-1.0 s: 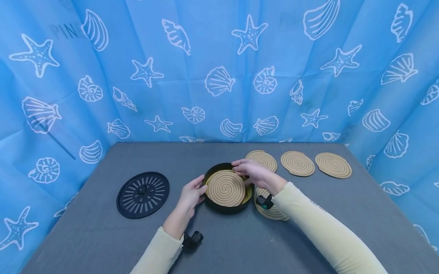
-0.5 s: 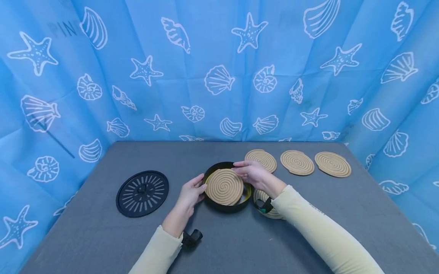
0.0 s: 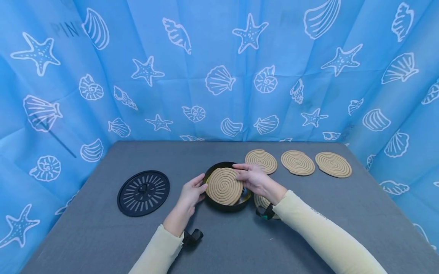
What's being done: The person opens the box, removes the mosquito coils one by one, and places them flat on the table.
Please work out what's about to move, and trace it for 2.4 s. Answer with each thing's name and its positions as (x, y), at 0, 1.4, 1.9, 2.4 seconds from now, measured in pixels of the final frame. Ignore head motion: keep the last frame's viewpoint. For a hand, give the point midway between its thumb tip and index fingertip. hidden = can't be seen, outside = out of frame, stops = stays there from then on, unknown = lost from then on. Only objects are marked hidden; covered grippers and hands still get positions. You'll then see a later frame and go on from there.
tan spiral mosquito coil: (224, 186) (242, 181) (260, 179) hidden
right hand: (239, 171) (260, 167) (278, 165) unknown

